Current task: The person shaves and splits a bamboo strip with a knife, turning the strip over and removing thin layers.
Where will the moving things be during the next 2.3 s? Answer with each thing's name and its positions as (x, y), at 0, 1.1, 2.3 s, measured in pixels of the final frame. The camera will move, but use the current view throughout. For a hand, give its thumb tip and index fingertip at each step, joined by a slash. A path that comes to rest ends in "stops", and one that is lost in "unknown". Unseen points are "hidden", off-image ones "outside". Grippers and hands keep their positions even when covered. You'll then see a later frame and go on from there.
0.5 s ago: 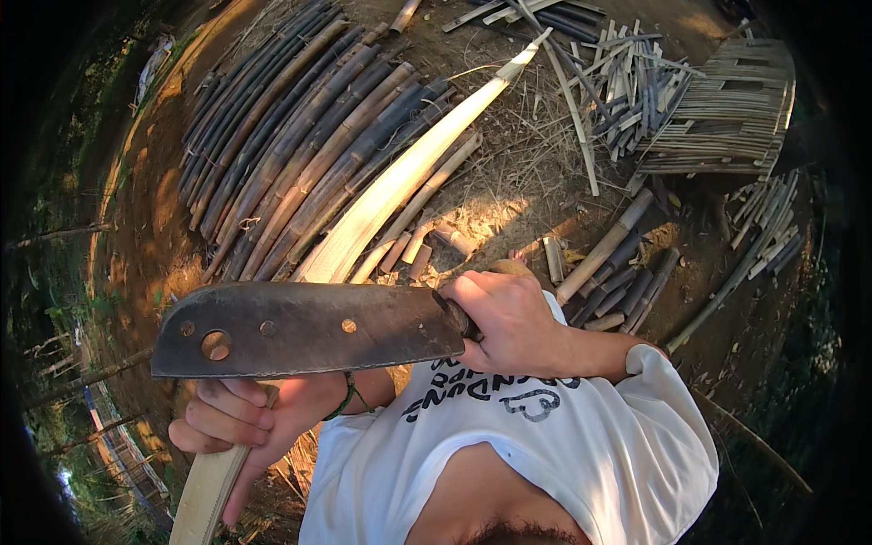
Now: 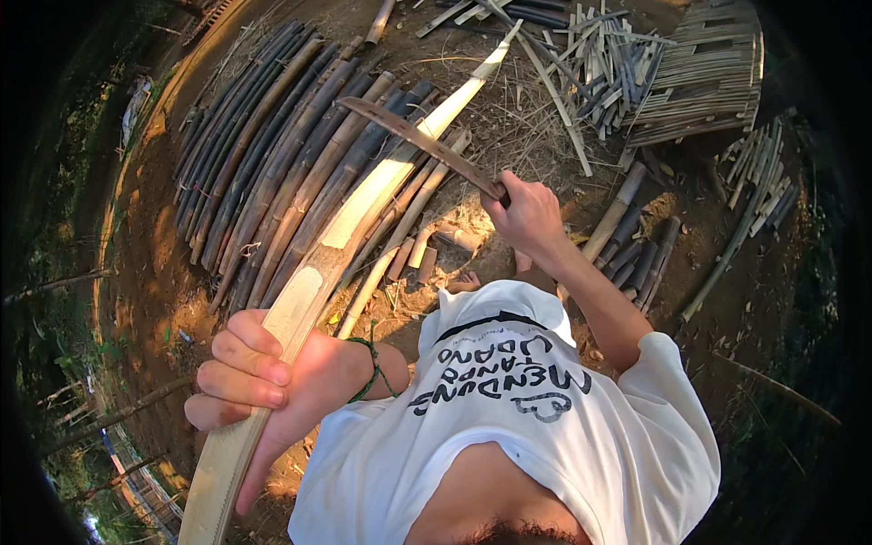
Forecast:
large dark knife with wooden handle: (436, 150) (529, 113) (468, 87)
long pale bamboo strip: (354, 221) (430, 143) (397, 180)
left hand: (254, 516)/(239, 412) outside/(267, 464) (427, 214)/(330, 162)
right hand: (485, 199)/(504, 194) (547, 131)/(559, 134) (443, 122)/(452, 120)

